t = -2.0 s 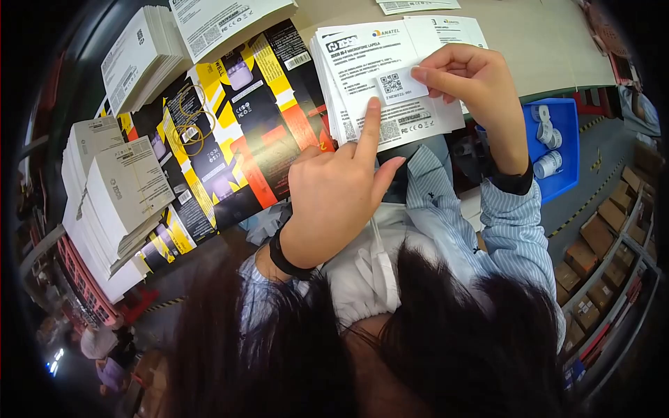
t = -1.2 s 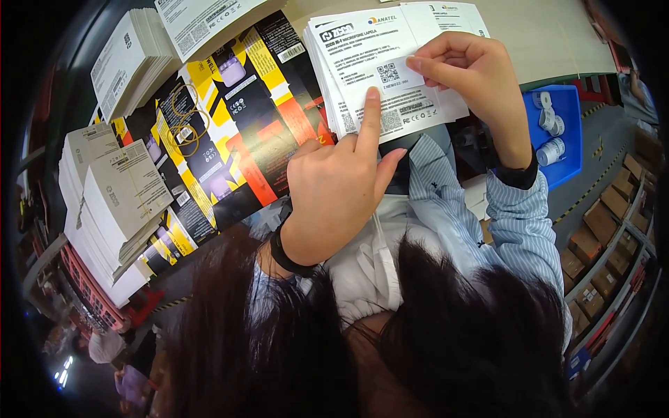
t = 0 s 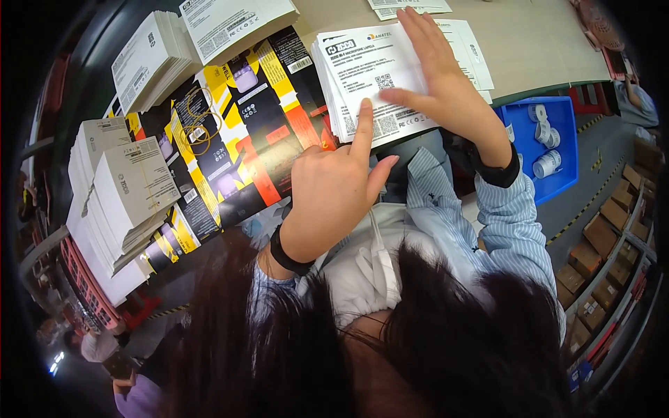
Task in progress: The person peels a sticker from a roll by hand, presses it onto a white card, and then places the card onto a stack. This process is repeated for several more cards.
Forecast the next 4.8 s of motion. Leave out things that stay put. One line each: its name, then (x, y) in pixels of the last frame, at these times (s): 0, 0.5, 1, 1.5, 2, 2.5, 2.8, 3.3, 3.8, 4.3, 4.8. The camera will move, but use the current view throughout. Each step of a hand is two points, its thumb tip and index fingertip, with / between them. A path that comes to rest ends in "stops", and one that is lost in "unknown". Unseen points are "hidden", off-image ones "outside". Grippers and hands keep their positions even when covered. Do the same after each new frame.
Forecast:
white printed card: (385, 80) (416, 112) (470, 67) stops
QR code sticker: (390, 84) (420, 107) (468, 59) stops
white sticker backing strip: hidden (364, 181) (353, 201) (341, 204) (334, 194) (377, 190) (399, 178) (413, 193) (296, 287) (263, 277) (368, 264)
left hand: (385, 161)/(368, 103) (361, 165)/(344, 101) (339, 164)/(337, 100) (338, 199)/(363, 173) (313, 204)/(322, 170) (311, 229)/(303, 207) (333, 189)/(315, 163) (342, 200)/(347, 191) (225, 284)/(216, 277) (209, 282)/(182, 293) (364, 280)/(366, 218)
right hand: (387, 104)/(406, 17) (437, 146)/(424, 121) (476, 106)/(477, 83) (348, 211)/(322, 168) (358, 198)/(363, 184) (454, 180)/(458, 179) (499, 160)/(501, 162) (542, 134)/(534, 153) (438, 215)/(417, 149) (335, 268)/(312, 249) (405, 254)/(377, 239)

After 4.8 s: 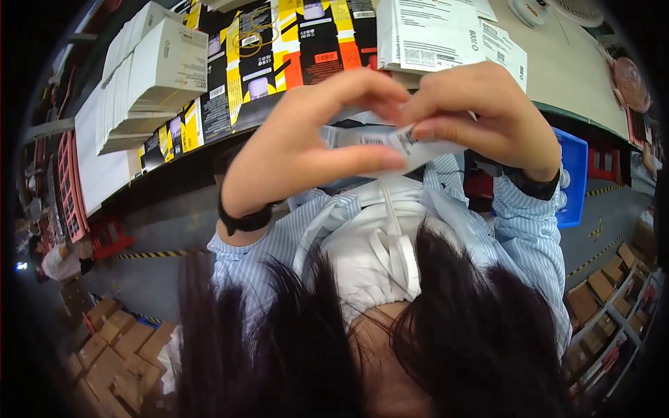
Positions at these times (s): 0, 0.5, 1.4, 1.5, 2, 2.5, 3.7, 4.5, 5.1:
QR code sticker: hidden (452, 79) (455, 27) (442, 34) (434, 41) (429, 43) (494, 35) stops
white sticker backing strip: (392, 144) (420, 88) (437, 97) (437, 103) (417, 127) (415, 130) (417, 106) (430, 90) (420, 64)
left hand: (384, 162)/(403, 88) (432, 101)/(435, 67) (443, 80)/(426, 87) (441, 89)/(425, 92) (438, 99)/(420, 100) (438, 102)/(420, 102) (426, 96)/(416, 94) (438, 77)/(429, 77) (441, 54)/(429, 46)
right hand: (431, 146)/(407, 118) (458, 98)/(465, 75) (475, 31)/(471, 34) (454, 37)/(452, 42) (444, 42)/(444, 47) (436, 45)/(444, 48) (436, 72)/(440, 43) (494, 82)/(504, 57) (457, 54)/(463, 47)

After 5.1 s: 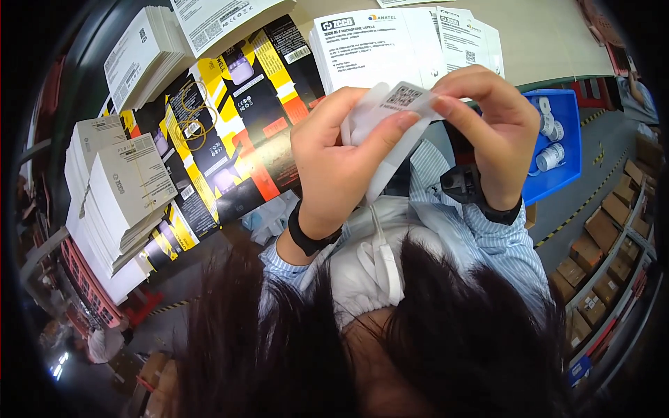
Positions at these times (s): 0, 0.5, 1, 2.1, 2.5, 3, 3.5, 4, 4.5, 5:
QR code sticker: (409, 99) (436, 50) (392, 72) (391, 70) (392, 70) (389, 70) stops
white sticker backing strip: (385, 136) (403, 144) (410, 151) (414, 153) stops
left hand: (408, 115)/(391, 102) (406, 143)/(397, 126) (409, 156)/(402, 145) (412, 157)/(404, 147) (412, 158)/(402, 148) (412, 158)/(406, 148) (412, 160)/(407, 150) (412, 159)/(405, 149) (410, 157)/(401, 149) (410, 161)/(400, 153)
right hand: (429, 107)/(434, 93) (478, 36)/(473, 34) (402, 59)/(406, 61) (399, 63)/(403, 65) (404, 60)/(405, 60) (396, 60)/(398, 61) (397, 59)/(401, 63) (396, 60)/(398, 64) (389, 74)/(409, 45) (390, 53)/outside

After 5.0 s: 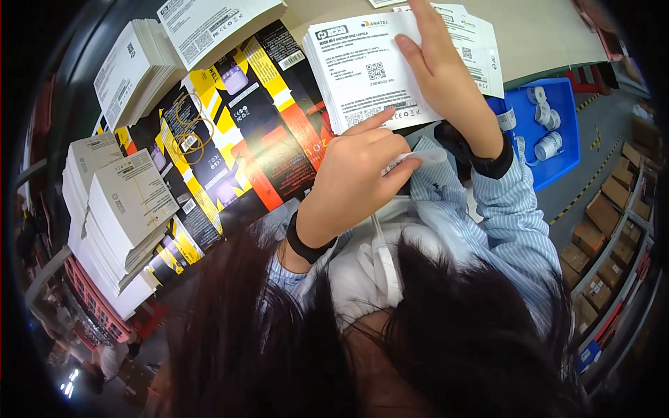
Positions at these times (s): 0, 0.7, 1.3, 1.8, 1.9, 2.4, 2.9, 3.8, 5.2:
white printed card: (377, 71) (377, 71) (410, 107) (482, 62) stops
QR code sticker: (384, 73) (398, 87) (411, 100) (471, 60) (471, 60) (471, 60) (471, 60) hidden hidden
QR code sticker: hidden hidden hidden hidden hidden hidden (410, 121) (390, 76) (386, 76)
white sticker backing strip: (418, 158) (385, 196) (355, 176) (372, 164) (375, 164) (373, 143) (398, 160) (401, 167) (405, 168)
left hand: (412, 163)/(402, 156) (384, 189)/(388, 179) (345, 150)/(335, 147) (361, 138)/(335, 162) (366, 138)/(336, 164) (368, 87)/(351, 95) (403, 128)/(392, 134) (415, 162)/(385, 164) (414, 166)/(383, 171)
right hand: (387, 56)/outside (391, 126)/(383, 55) (438, 138)/(424, 129) (489, 95)/(496, 74) (485, 124)/(494, 96) (400, 171)/(395, 152) (415, 136)/(417, 124) (404, 66)/(403, 63) (390, 73)/(427, 22)

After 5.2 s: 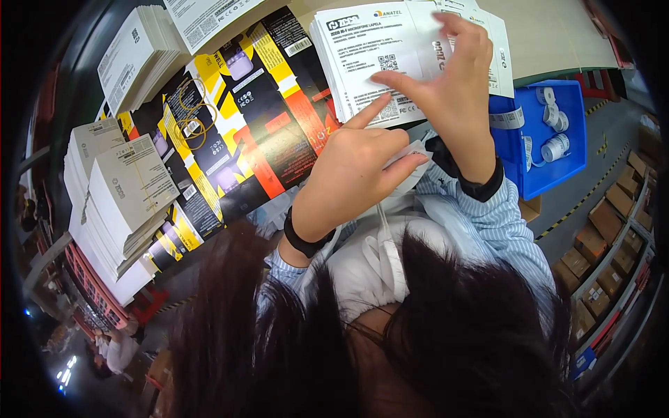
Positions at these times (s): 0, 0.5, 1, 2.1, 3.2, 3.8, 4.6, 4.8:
white printed card: (387, 63) (389, 61) (485, 61) (471, 14) (471, 14) (471, 14) (471, 14) hidden
white printed card: hidden hidden (383, 59) (383, 59) (383, 59) (383, 59) (488, 36) (471, 12)
QR code sticker: (393, 65) (396, 63) (499, 55) hidden hidden hidden hidden hidden
QR code sticker: hidden hidden hidden (434, 50) (393, 63) (389, 64) (499, 33) (473, 18)
white sticker backing strip: (410, 159) (407, 161) (375, 148) (411, 134) (412, 141) (411, 146) (382, 192) (399, 170)
left hand: (420, 157)/(388, 161) (412, 159)/(391, 151) (377, 147)/(372, 127) (416, 139)/(401, 130) (412, 147)/(398, 138) (412, 151)/(398, 141) (370, 206)/(360, 197) (387, 182)/(376, 175)
right hand: (398, 63)/(437, 12) (410, 88)/(432, 15) (513, 101)/(521, 75) (465, 29)/(461, 29) (397, 50)/(401, 49) (386, 56)/(413, 8) (507, 78)/(508, 50) (483, 84)/(498, 43)

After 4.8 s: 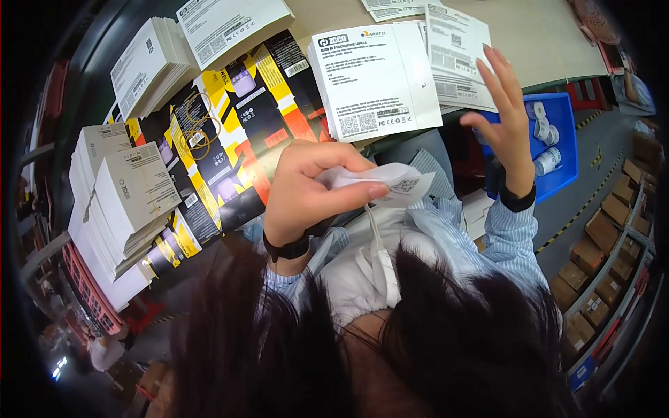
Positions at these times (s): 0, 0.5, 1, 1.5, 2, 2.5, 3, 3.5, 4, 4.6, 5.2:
white printed card: (376, 80) (376, 80) (376, 80) (376, 80) (376, 80) (376, 80) (376, 80) (376, 80) (434, 94) (455, 56) (455, 56)
QR code sticker: hidden (403, 135) (393, 137) (400, 81) (381, 85) (380, 83) (378, 82) (376, 84) (440, 84) (451, 55) hidden
QR code sticker: hidden hidden hidden hidden hidden hidden hidden hidden hidden (417, 123) (435, 66)
white sticker backing strip: (385, 183) (361, 145) (382, 172) (388, 172) (384, 165) (388, 162) (387, 163) (391, 162) (366, 185) (397, 161) (402, 157)
left hand: (374, 194)/(364, 187) (373, 120)/(348, 102) (390, 141)/(376, 142) (403, 164)/(369, 163) (404, 160)/(373, 164) (408, 163)/(375, 164) (406, 162)/(375, 166) (402, 162)/(374, 163) (354, 184)/(367, 169) (396, 138)/(380, 141) (401, 154)/(382, 155)
right hand: (466, 100)/(479, 60) (406, 159)/(407, 142) (400, 148)/(403, 133) (418, 76)/(413, 72) (391, 74)/(393, 75) (391, 74)/(393, 74) (382, 90)/(390, 75) (380, 80)/(425, 13) (460, 128)/(450, 99) (423, 141)/(424, 115) (446, 73)/(444, 69)

